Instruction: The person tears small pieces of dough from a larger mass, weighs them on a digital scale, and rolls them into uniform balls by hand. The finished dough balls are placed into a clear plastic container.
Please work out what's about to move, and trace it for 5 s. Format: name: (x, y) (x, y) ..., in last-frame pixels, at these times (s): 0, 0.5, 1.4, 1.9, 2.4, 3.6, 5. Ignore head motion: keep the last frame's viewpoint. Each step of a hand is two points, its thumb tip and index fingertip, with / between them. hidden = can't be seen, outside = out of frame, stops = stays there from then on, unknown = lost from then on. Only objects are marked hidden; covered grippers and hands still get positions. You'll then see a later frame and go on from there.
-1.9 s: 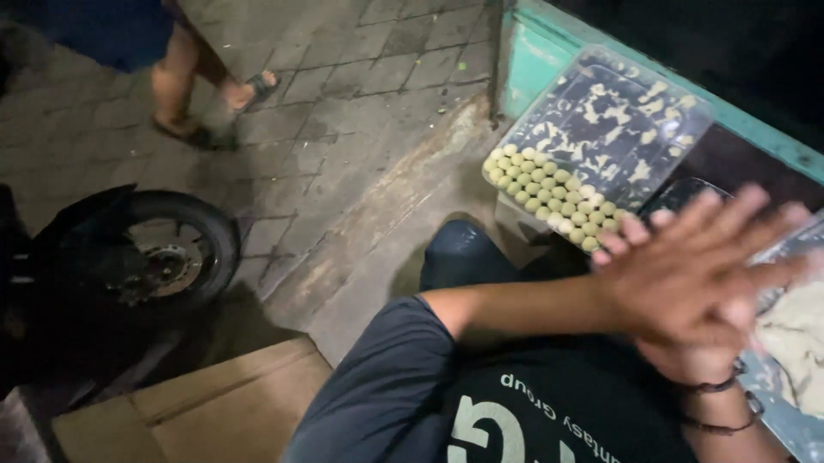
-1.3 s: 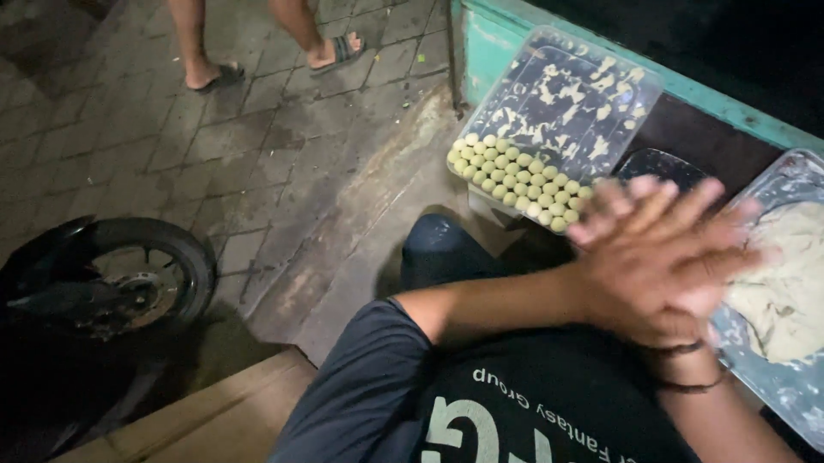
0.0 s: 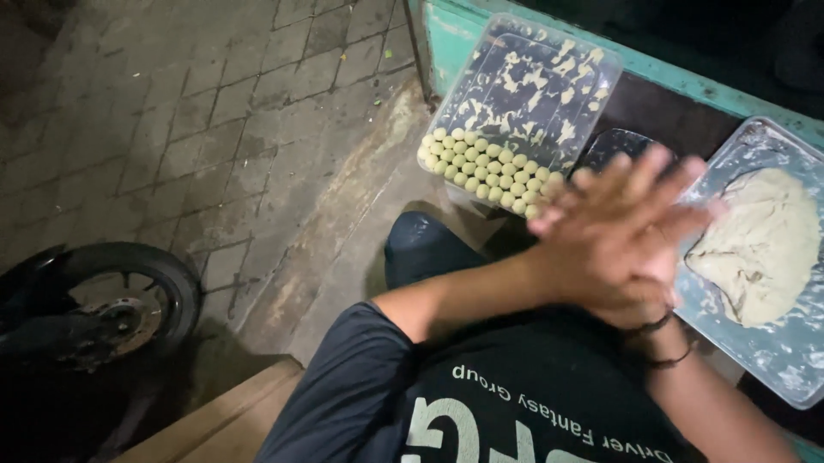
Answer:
left hand: (673, 300)/(705, 203) (677, 314)/(723, 222) (679, 278)/(710, 184) (684, 314)/(730, 228) (664, 272)/(694, 180) (675, 252)/(694, 167) (634, 213)/(646, 131)
right hand: (673, 252)/(662, 173) (746, 197)/(653, 134) (720, 214)/(642, 155) (694, 234)/(678, 147) (728, 217)/(628, 174) (725, 208)/(625, 167) (594, 239)/(583, 252)

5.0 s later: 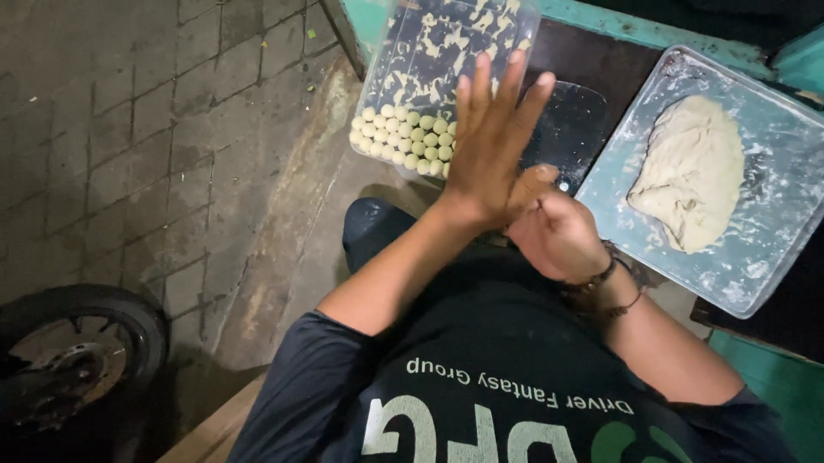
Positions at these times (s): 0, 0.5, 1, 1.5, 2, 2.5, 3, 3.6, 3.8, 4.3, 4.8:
small dough ball: hidden (531, 165) (524, 178) (523, 180) (520, 180) (508, 183) (517, 179) (528, 167) (527, 168) stops
left hand: (548, 170)/(542, 83) (535, 177)/(535, 147) (522, 175)/(526, 158) (517, 169)/(523, 162) (529, 203)/(529, 170) (514, 194)/(518, 175) (512, 190)/(517, 162) (513, 176)/(518, 162) (515, 177)/(521, 166) (518, 184)/(520, 160) (520, 182)/(517, 158)
right hand: (523, 201)/(514, 216) (527, 178)/(541, 152) (521, 188)/(536, 164) (525, 192)/(539, 176) (521, 191)/(537, 178) (516, 194)/(522, 176) (531, 187)/(541, 179) (536, 182)/(536, 177) (536, 183)/(533, 176) (530, 185)/(540, 179) (534, 179)/(539, 172)

